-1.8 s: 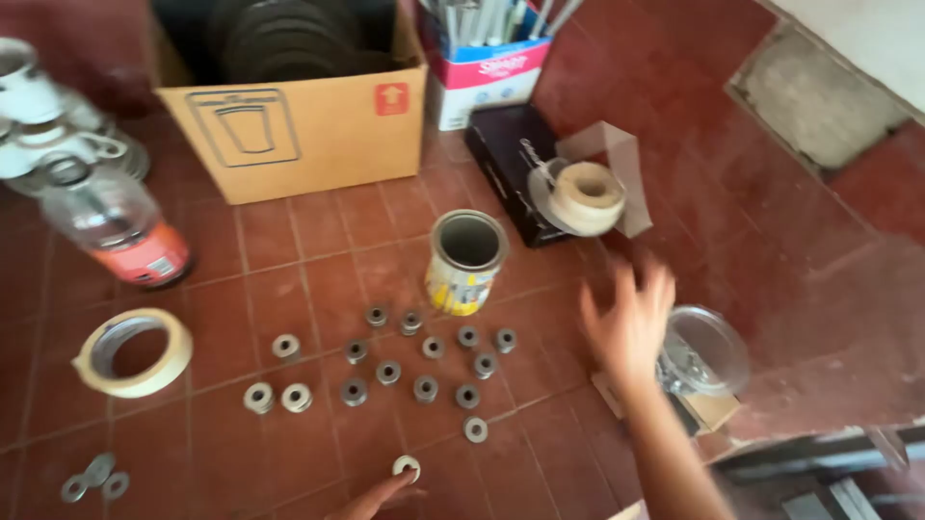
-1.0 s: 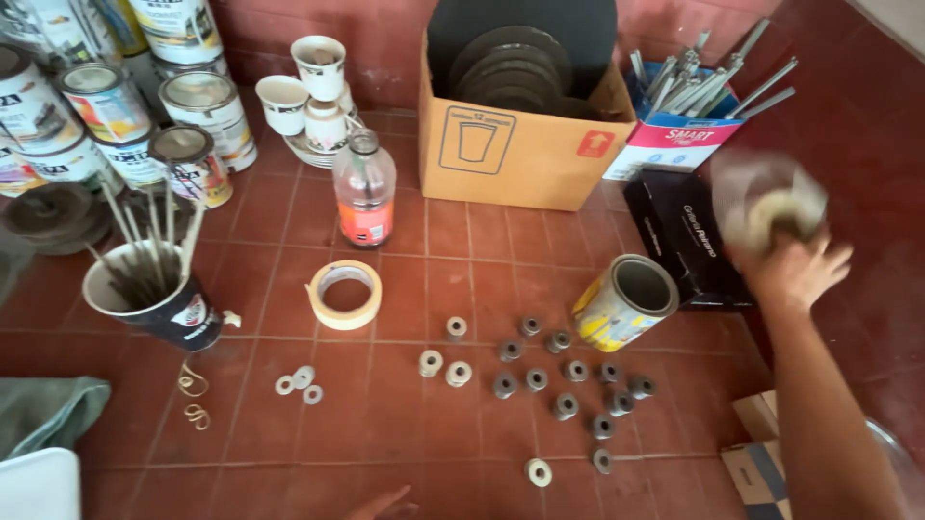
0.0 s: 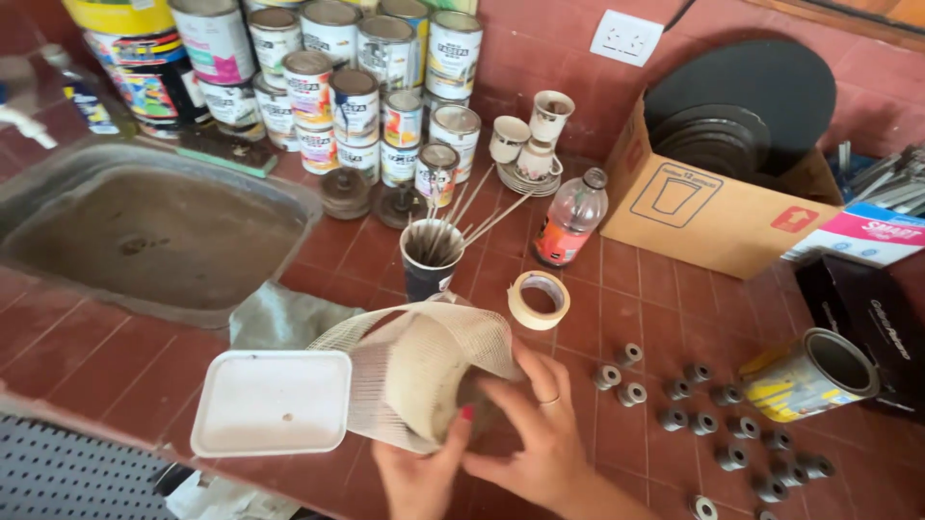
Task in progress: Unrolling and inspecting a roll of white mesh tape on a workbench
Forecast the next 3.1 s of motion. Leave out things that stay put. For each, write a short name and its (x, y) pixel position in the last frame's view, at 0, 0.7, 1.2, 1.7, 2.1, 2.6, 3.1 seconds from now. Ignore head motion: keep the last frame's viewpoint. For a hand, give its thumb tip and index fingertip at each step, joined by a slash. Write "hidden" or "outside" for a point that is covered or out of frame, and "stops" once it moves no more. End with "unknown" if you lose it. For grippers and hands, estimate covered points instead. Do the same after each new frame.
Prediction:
roll of white mesh tape: (437, 376) outside outside outside outside outside outside
left hand: (467, 411)/(418, 384) outside outside outside outside outside outside
right hand: (461, 439)/(483, 386) (902, 422)/(866, 387) outside outside outside outside outside

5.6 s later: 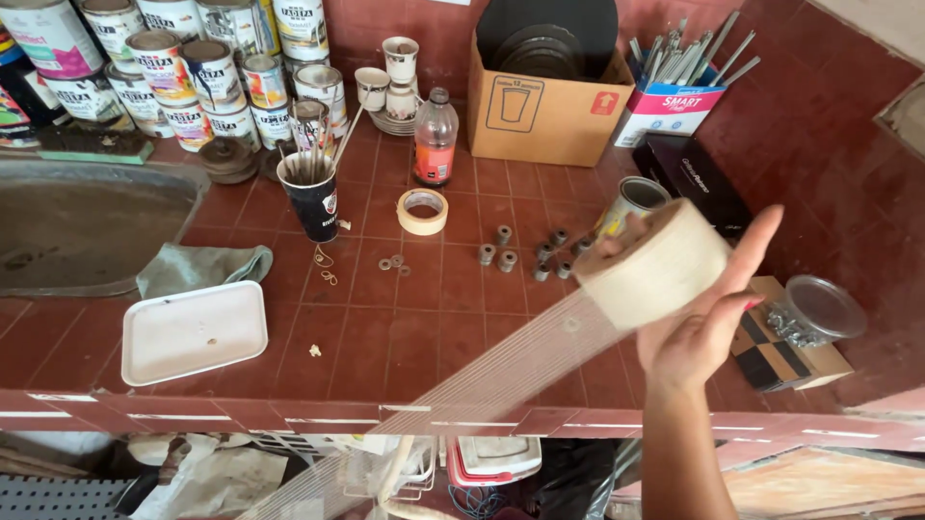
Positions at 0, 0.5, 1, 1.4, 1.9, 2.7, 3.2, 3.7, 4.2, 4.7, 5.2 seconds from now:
roll of white mesh tape: (650, 264) (647, 272) (663, 278) (607, 282) (669, 270) (662, 284) (719, 272) (645, 289) (597, 321) (651, 291) (688, 275)
right hand: (755, 294)/(774, 212) (698, 303)/(779, 217) (734, 302)/(803, 222) (670, 295)/(726, 228) (728, 289)/(801, 225) (763, 322)/(797, 241) (782, 298)/(870, 225) (671, 326)/(781, 230) (615, 367)/(712, 258) (705, 321)/(788, 233) (751, 293)/(816, 219)

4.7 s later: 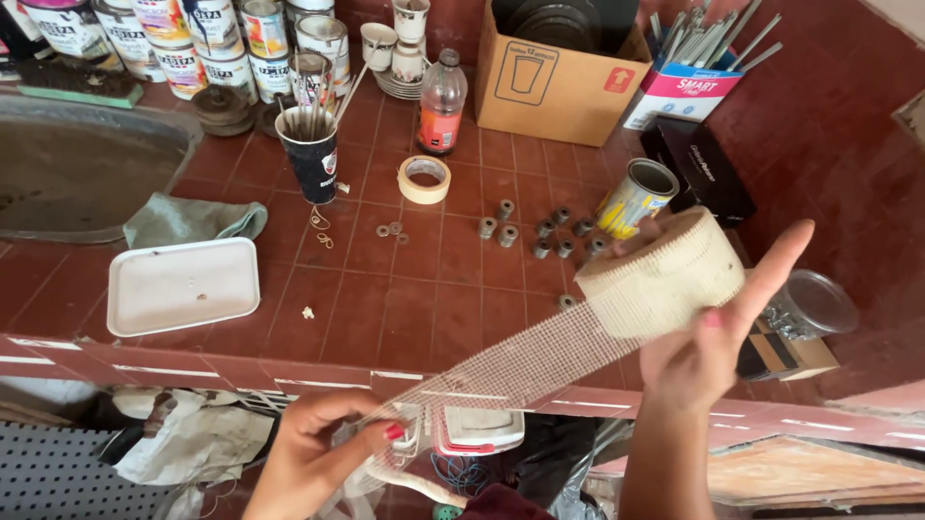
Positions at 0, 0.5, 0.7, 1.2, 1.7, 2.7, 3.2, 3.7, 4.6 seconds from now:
roll of white mesh tape: (661, 274) (693, 262) (670, 258) (586, 290) (607, 299) (697, 260) (616, 291) (659, 286) (631, 285)
left hand: (394, 431)/(397, 424) (158, 485)/(162, 445) (153, 463)/(144, 410) (514, 369)/(506, 347) (400, 406)/(404, 411) (91, 470)/(74, 451) (531, 382)/(538, 354) (430, 407)/(433, 416) (459, 386)/(463, 396)
right hand: (714, 308)/(804, 224) (763, 282)/(833, 212) (718, 283)/(793, 212) (618, 327)/(702, 231) (701, 344)/(738, 256) (769, 285)/(844, 219) (697, 317)/(733, 220) (773, 308)/(803, 228) (722, 272)/(671, 222)

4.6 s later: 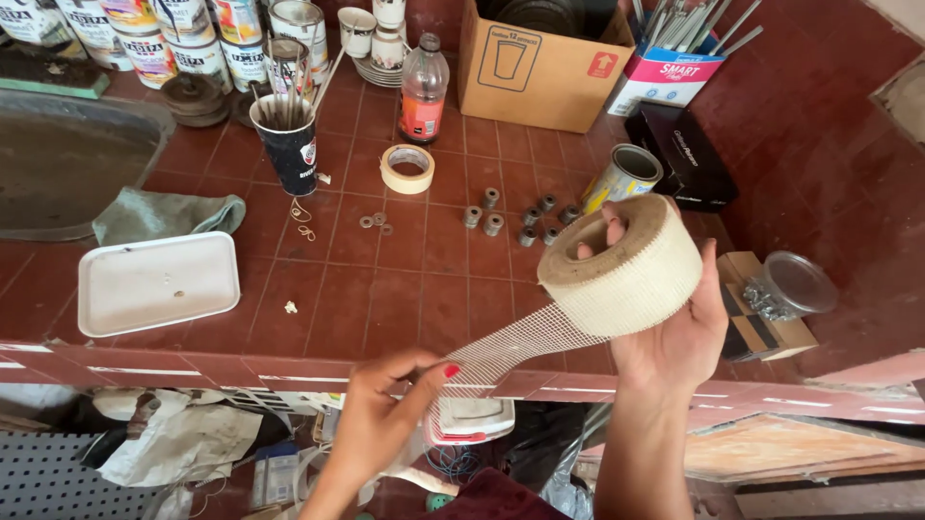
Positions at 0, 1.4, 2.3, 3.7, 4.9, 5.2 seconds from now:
roll of white mesh tape: (622, 266) (531, 308) (497, 302) (551, 315) (527, 318) (515, 312)
left hand: (452, 372)/(456, 382) (478, 353)/(449, 299) (486, 350)/(453, 308) (513, 393)/(471, 353) (500, 376)/(476, 391) (490, 366)/(450, 367)
right hand: (711, 250)/(660, 201) (597, 282)/(559, 255) (539, 382)/(506, 327) (620, 349)/(575, 282) (577, 332)/(548, 312) (563, 322)/(544, 309)

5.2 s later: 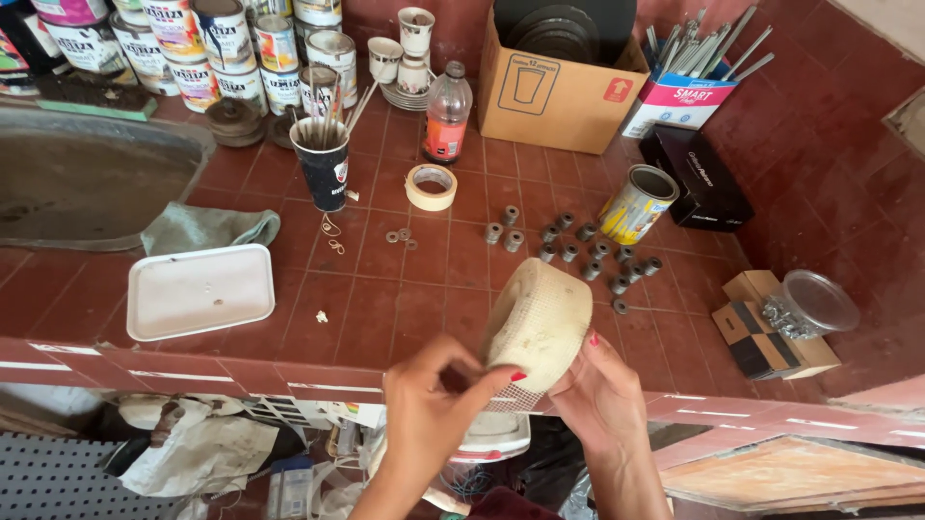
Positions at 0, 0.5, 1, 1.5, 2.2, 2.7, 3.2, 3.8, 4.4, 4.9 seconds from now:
roll of white mesh tape: (539, 325) (479, 322) (469, 345) (472, 311) (539, 284) (553, 279) (559, 275) (552, 264) (548, 283) (562, 293)
left hand: (517, 376)/(478, 377) (473, 340)/(465, 334) (440, 365)/(462, 331) (444, 331)/(455, 311) (547, 328)/(529, 272) (562, 291)/(547, 267) (574, 296)/(554, 263) (562, 292)/(551, 262) (557, 281)/(555, 272) (576, 346)/(563, 306)
right hand: (585, 337)/(566, 324) (521, 350)/(492, 330) (494, 375)/(487, 341) (508, 394)/(541, 375) (550, 356)/(592, 301) (569, 337)/(587, 300) (568, 330)/(564, 305) (564, 341)/(586, 282) (555, 340)/(566, 310) (575, 346)/(567, 315)

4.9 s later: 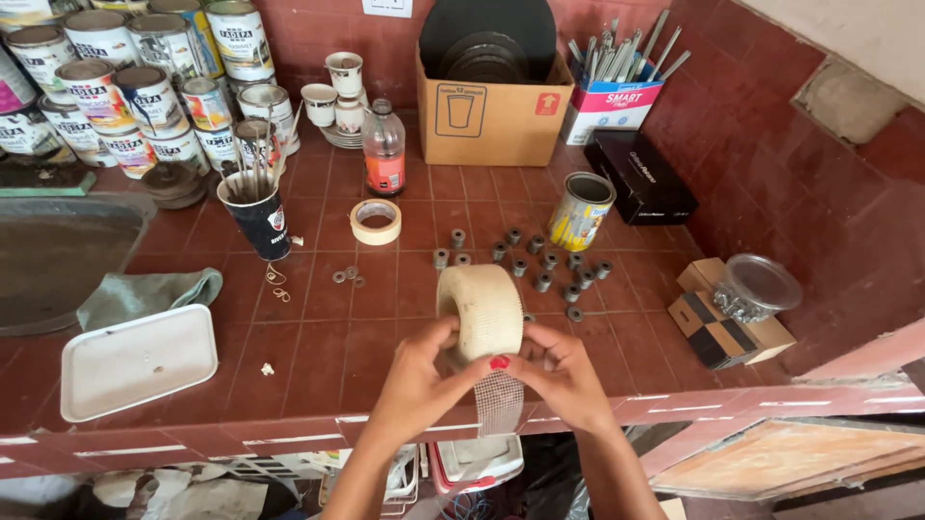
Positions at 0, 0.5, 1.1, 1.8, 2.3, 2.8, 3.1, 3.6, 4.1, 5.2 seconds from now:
roll of white mesh tape: (480, 313) (474, 312) (467, 317) (476, 325) (490, 313) (485, 319) (481, 324) (473, 332) (484, 315) (470, 309)
left hand: (495, 365)/(484, 326) (480, 325)/(475, 314) (464, 316)/(463, 314) (468, 310)/(471, 317) (510, 353)/(489, 303) (497, 336)/(488, 308) (490, 332)/(486, 307) (463, 318)/(472, 316) (497, 358)/(486, 320) (466, 338)/(463, 308)
right hand: (500, 364)/(490, 334) (490, 380)/(514, 320) (481, 374)/(491, 335) (474, 383)/(481, 340) (494, 382)/(500, 332) (493, 377)/(499, 340) (492, 378)/(495, 346) (476, 388)/(484, 348) (489, 376)/(493, 337) (527, 382)/(526, 372)

